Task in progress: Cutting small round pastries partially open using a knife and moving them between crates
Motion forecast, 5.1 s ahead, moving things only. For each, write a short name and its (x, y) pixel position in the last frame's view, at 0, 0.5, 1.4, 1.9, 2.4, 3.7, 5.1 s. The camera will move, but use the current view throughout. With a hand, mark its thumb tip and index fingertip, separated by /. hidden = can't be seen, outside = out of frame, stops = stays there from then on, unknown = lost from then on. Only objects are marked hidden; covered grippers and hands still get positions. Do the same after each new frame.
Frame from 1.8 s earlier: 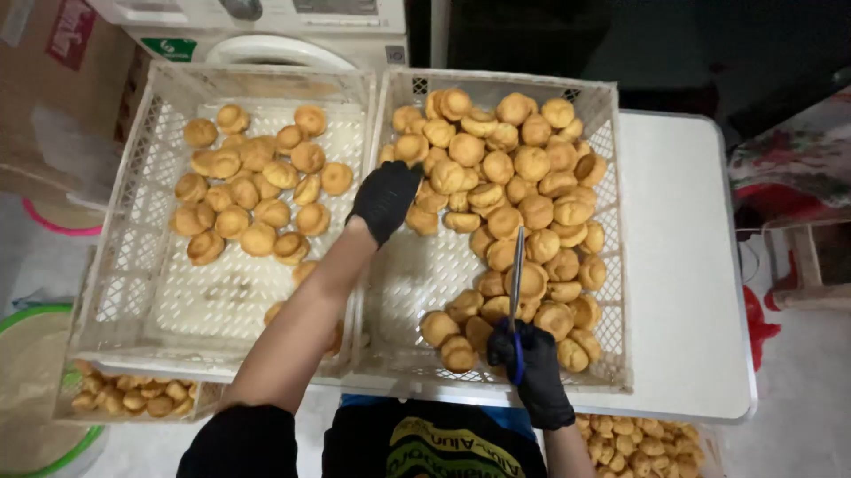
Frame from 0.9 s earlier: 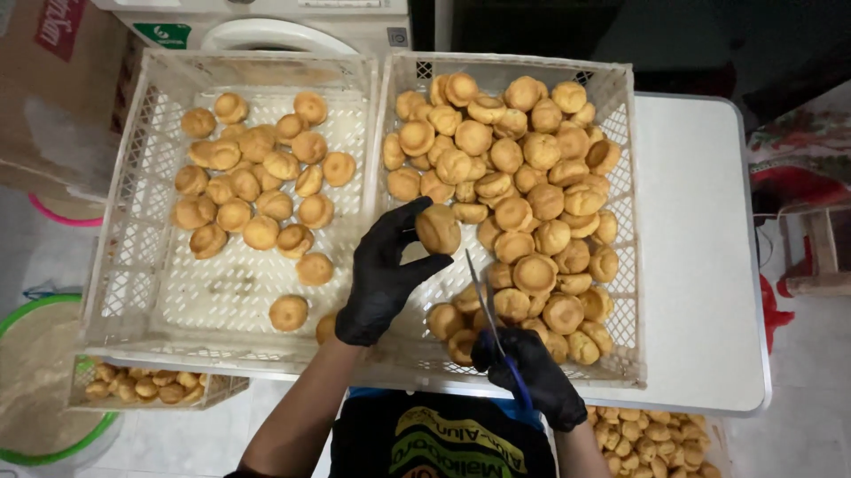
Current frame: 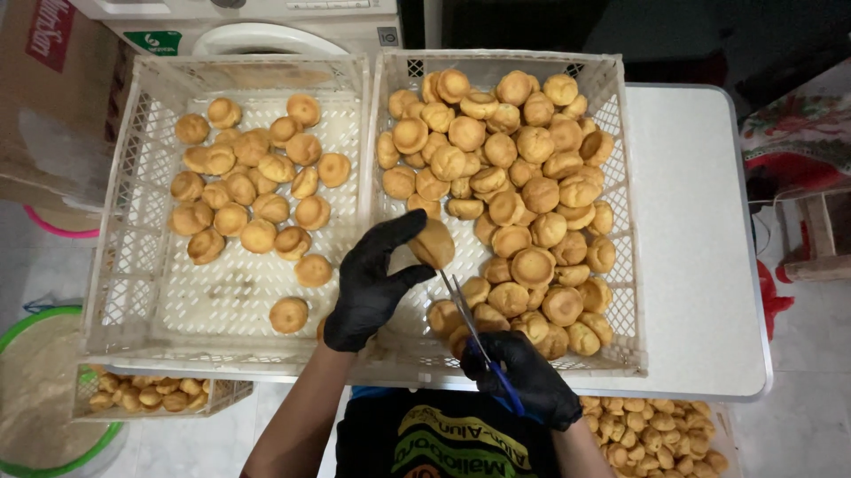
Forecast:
blue-handled scissors: (477, 340) (484, 347) (493, 313) (514, 310) (499, 330) (488, 348) (499, 310)
round golden pastry: (431, 243) (463, 280) (326, 315) (251, 334) stops
round golden pastry: hidden hidden hidden (446, 165) (435, 239) (454, 290) (231, 298)
left hand: (437, 271)/(417, 220) (469, 319)/(450, 238) (368, 254)/(371, 208) (451, 172)/(457, 151) (447, 243)/(437, 206) (465, 298)/(478, 279) (456, 207)/(447, 154)
right hand: (467, 378)/(477, 379) (475, 345)/(464, 365) (472, 344)/(477, 341) (494, 343)/(492, 334) (485, 364)/(477, 353) (498, 387)/(475, 385) (482, 348)/(487, 345)

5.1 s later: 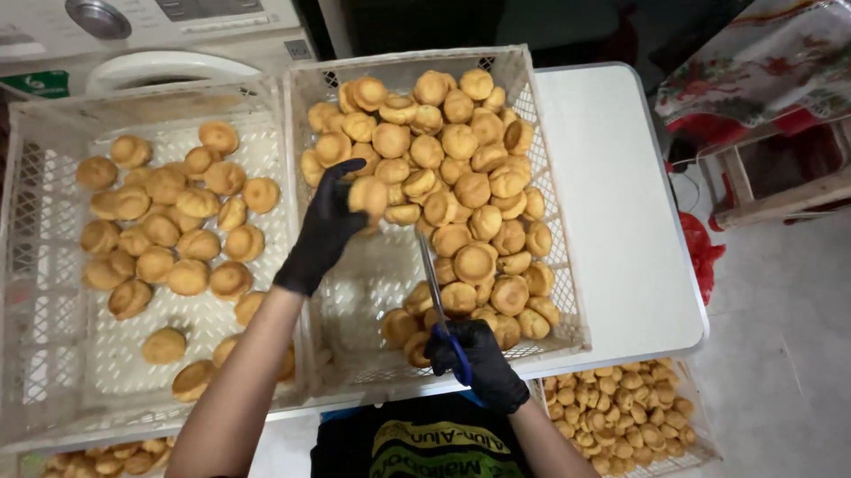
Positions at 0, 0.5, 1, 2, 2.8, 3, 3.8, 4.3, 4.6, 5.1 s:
blue-handled scissors: (440, 312) (429, 337) (418, 346) (430, 341) (439, 331) (442, 323) (421, 355) (427, 353) stops
round golden pastry: (368, 198) (361, 249) (371, 273) (360, 302) (187, 336) stops
round golden pastry: (399, 327) (399, 327) (399, 327) (399, 327) (401, 325) (364, 297) (339, 264) (366, 279) (389, 293) (394, 301)
left hand: (376, 218)/(359, 165) (349, 250)/(341, 215) (374, 282)/(368, 245) (359, 311)/(373, 284) (401, 335)/(405, 298) (360, 296)/(374, 258) (341, 269)/(327, 230) (383, 284)/(360, 246) (400, 301)/(386, 261) (394, 303)/(397, 271)
right hand: (429, 353)/(433, 348) (423, 381)/(421, 356) (413, 393)/(424, 388) (425, 364)/(428, 372) (427, 357)/(436, 373) (429, 359)/(442, 366) (432, 372)/(438, 374) (437, 380)/(434, 374) (438, 384)/(427, 373) (437, 384)/(419, 379)

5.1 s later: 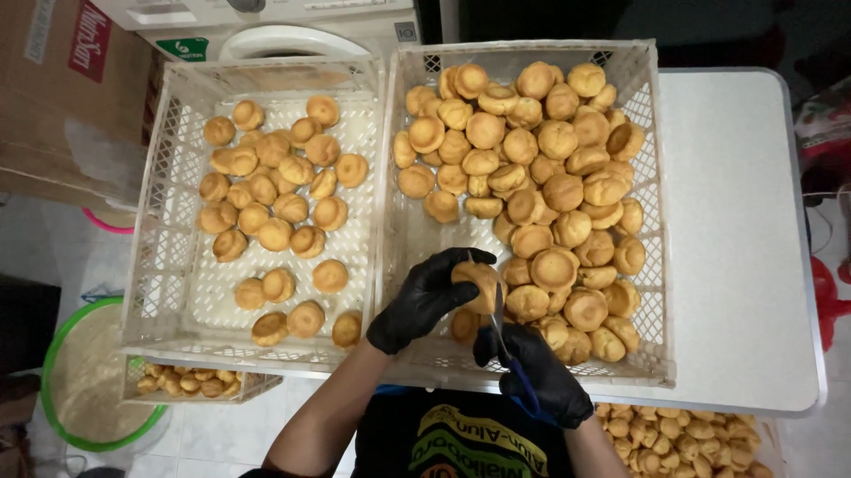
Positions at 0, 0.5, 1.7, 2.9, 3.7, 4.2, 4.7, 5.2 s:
blue-handled scissors: (501, 340) (550, 298) (522, 315) (523, 317) (553, 295) (540, 308) (509, 305) (510, 306)
round golden pastry: (476, 285) (247, 212) (195, 157) stops
round golden pastry: hidden hidden (449, 209) (489, 257) (296, 177) stops
round golden pastry: hidden (483, 294) (483, 294) (483, 294) (487, 293) (473, 219) (453, 205) (462, 222)
left hand: (473, 289)/(479, 257) (385, 246)/(378, 206) (454, 212)/(443, 172) (500, 277)/(497, 241) (488, 317)/(499, 268) (482, 255)/(466, 189) (464, 233)/(440, 177) (478, 248)/(461, 195)
right hand: (504, 378)/(485, 369) (518, 335)/(533, 321) (514, 354)/(524, 331) (517, 355)/(530, 336) (522, 340)/(535, 321) (517, 349)/(529, 321) (498, 347)/(507, 329) (500, 353)/(509, 337)

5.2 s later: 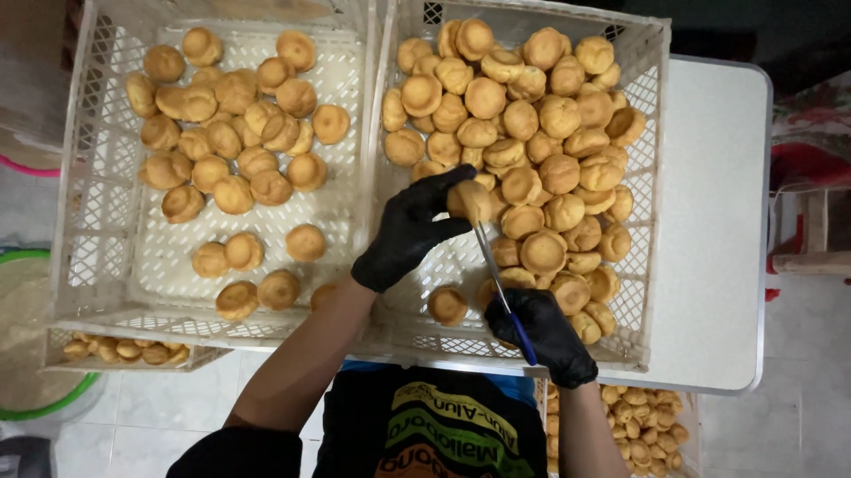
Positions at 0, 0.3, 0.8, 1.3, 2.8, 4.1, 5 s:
blue-handled scissors: (500, 289) (505, 290) (508, 294) (556, 280) (497, 300) (564, 273) (559, 277)
round golden pastry: (469, 202) (488, 227) (492, 246) (354, 146) (344, 156) stops
round golden pastry: (447, 305) (447, 305) (447, 305) (447, 305) (456, 204) (312, 174) (270, 203)
left hand: (480, 230)/(467, 171) (491, 247)/(484, 196) (493, 259)/(500, 221) (464, 229)/(480, 192) (456, 209)/(455, 170) (481, 259)/(489, 241) (493, 239)/(487, 178)
right hand: (488, 336)/(496, 320) (487, 338)/(496, 321) (486, 346)/(497, 328) (514, 311)/(523, 306) (504, 326)/(504, 314) (525, 292)/(527, 286) (520, 308)/(527, 307)

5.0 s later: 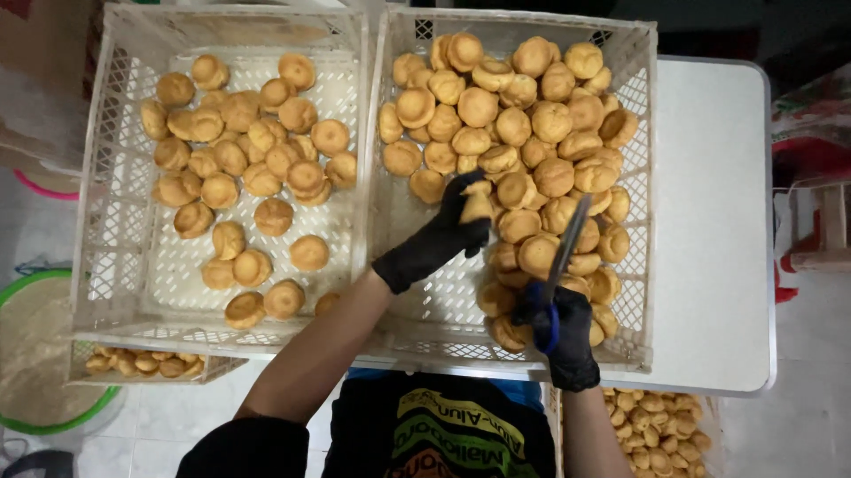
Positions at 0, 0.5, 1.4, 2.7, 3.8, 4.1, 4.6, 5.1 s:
blue-handled scissors: (555, 279) (495, 290) (500, 293) (565, 278) (507, 290) (497, 292) (503, 291) (508, 284)
round golden pastry: (476, 203) (463, 187) (475, 207) (216, 187) (196, 216) stops
round golden pastry: hidden hidden hidden (562, 257) (445, 185) (438, 181) (469, 213) (472, 218)
left hand: (485, 243)/(478, 184) (439, 172)/(457, 155) (478, 199)/(472, 172) (543, 279)/(559, 253) (453, 185)/(445, 145) (451, 178)/(444, 140) (497, 233)/(498, 191) (503, 253)/(504, 216)
right hand: (516, 311)/(524, 309) (492, 328)/(496, 310) (482, 322)/(482, 318) (531, 307)/(533, 298) (479, 337)/(495, 308) (479, 335)/(488, 314) (479, 327)/(485, 322) (480, 338)/(496, 320)

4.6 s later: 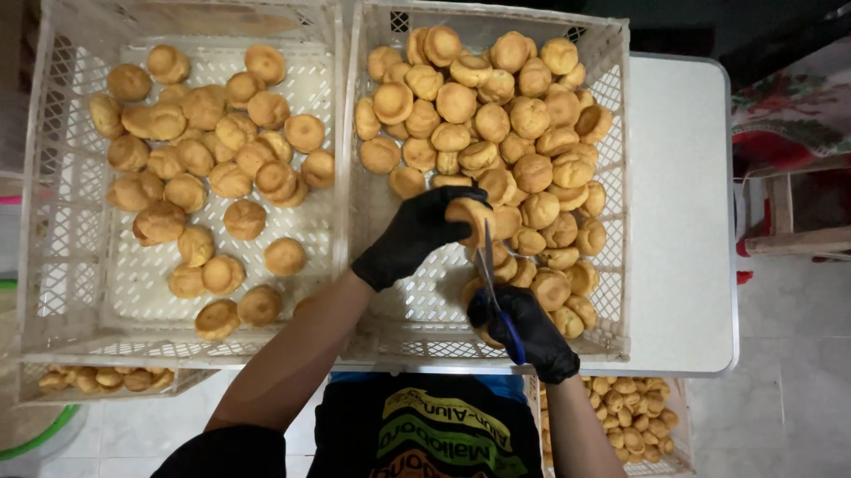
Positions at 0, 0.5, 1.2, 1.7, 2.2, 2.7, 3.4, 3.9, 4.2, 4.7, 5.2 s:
blue-handled scissors: (491, 289) (493, 281) (517, 276) (537, 257) (527, 255) (485, 283) (492, 284) (500, 280) (521, 276) (539, 263) (535, 259)
round golden pastry: (471, 220) (480, 236) (219, 113) (306, 98) stops
round golden pastry: hidden hidden hidden hidden (469, 181) (457, 172) (475, 197) (497, 227) (479, 212) hidden hidden
left hand: (483, 231)/(483, 189) (490, 252)/(490, 215) (500, 245)/(507, 208) (516, 195)/(523, 182) (480, 202)/(462, 141) (468, 199)/(448, 135) (477, 211)/(469, 164) (495, 249)/(496, 200) (491, 249)/(491, 190) (492, 270)/(502, 218) (495, 252)/(493, 233)
right hand: (468, 327)/(473, 321) (467, 337)/(482, 317) (486, 314)/(500, 288) (505, 287)/(511, 281) (502, 295)/(513, 281) (464, 321)/(479, 313) (475, 315)/(482, 316) (484, 309)/(487, 305) (489, 324)/(500, 304) (506, 290)/(520, 293) (513, 287)/(519, 289)

